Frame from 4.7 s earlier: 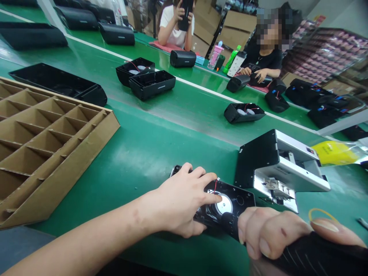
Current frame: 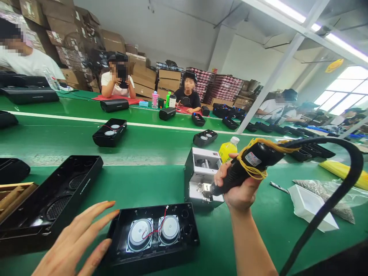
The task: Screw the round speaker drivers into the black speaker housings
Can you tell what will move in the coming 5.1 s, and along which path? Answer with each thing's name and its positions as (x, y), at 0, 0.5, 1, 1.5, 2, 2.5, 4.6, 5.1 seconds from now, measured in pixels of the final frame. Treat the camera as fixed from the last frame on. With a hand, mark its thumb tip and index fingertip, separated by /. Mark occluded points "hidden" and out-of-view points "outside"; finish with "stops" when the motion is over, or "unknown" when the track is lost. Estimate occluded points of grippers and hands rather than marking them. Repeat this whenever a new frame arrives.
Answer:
black electric screwdriver: (246, 165) (250, 180) (201, 215) (184, 208) (179, 212) (176, 232) (254, 172) (257, 180)
black speaker housing with drivers: (153, 232) (149, 234) (145, 234) (137, 234) (137, 235) (137, 234) hidden hidden
right hand: (260, 173)/(231, 156) (281, 188)/(235, 160) (240, 215)/(203, 188) (211, 220)/(172, 190) (200, 225)/(165, 196) (173, 226)/(148, 221) (278, 184)/(239, 162) (271, 193)/(231, 170)

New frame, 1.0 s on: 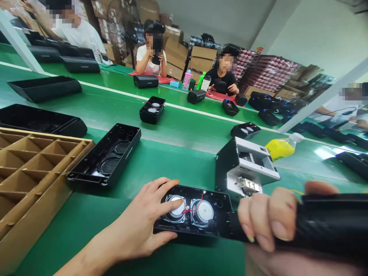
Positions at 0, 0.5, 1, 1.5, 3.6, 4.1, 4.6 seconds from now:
black electric screwdriver: (308, 222) (261, 204) (258, 206) (256, 228) outside outside outside
black speaker housing with drivers: (193, 212) (184, 210) (184, 210) (184, 210) hidden hidden hidden
right hand: outside/(322, 190) (316, 231)/(239, 178) (298, 233)/(231, 182) (248, 219)/(208, 203) outside/(338, 164) outside/(319, 173) outside/(335, 173)

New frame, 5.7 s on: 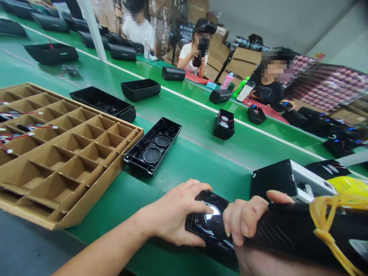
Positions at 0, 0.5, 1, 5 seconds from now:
black electric screwdriver: (299, 234) (291, 226) (275, 236) hidden
black speaker housing with drivers: (214, 222) (215, 222) (212, 221) (229, 133)
left hand: (203, 251)/(216, 219) (203, 249)/(216, 219) (203, 252)/(213, 225) outside
right hand: (353, 275)/(274, 196) (326, 243)/(263, 192) outside/(236, 211) outside

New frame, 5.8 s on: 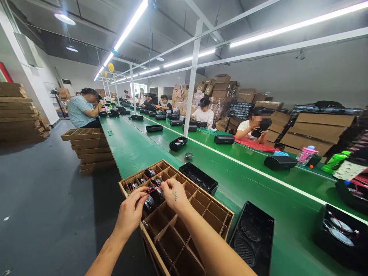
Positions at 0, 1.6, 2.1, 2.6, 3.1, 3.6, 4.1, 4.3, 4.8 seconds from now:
round speaker driver: (148, 203) hidden hidden hidden outside outside outside outside outside
round speaker driver: (159, 194) hidden hidden hidden outside outside outside outside outside

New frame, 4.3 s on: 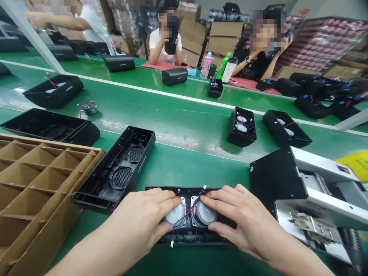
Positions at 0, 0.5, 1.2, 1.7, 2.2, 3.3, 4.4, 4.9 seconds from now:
black speaker housing: (187, 216) (189, 217) (191, 221) (187, 217) (173, 204) (184, 226) (188, 222) (184, 224)
round speaker driver: (175, 212) (175, 213) (176, 214) (177, 211) (181, 204) (203, 238) hidden hidden
round speaker driver: (204, 211) (204, 212) (205, 212) (208, 212) (205, 210) (229, 248) stops
left hand: (166, 222)/(180, 207) (167, 219)/(182, 205) (166, 224)/(181, 206) (166, 216)/(181, 198) (176, 223)/(207, 210) (204, 254)/(233, 247) (217, 249)/(232, 232) (223, 252)/(230, 234)
right hand: (209, 222)/(200, 203) (208, 222)/(200, 203) (207, 225)/(199, 203) (226, 224)/(214, 201) (333, 218)/(343, 230) unknown

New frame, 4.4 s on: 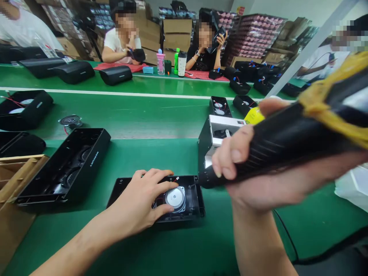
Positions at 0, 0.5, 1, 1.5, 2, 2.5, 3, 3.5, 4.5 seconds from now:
black electric screwdriver: (293, 134) (230, 127) (225, 129) (208, 149) (217, 146) (329, 129) (328, 148) (247, 143) (214, 137)
black speaker housing: (156, 199) (153, 201) (152, 201) (152, 201) (152, 202) (157, 202) (163, 204) (176, 197) (176, 201)
left hand: (168, 204)/(177, 188) (171, 204)/(177, 190) (171, 204)/(177, 190) (170, 203)/(175, 190) (168, 203)/(177, 190) (162, 230)/(170, 194) (150, 223)/(167, 197) (174, 211)/(160, 181) (177, 210)/(159, 188)

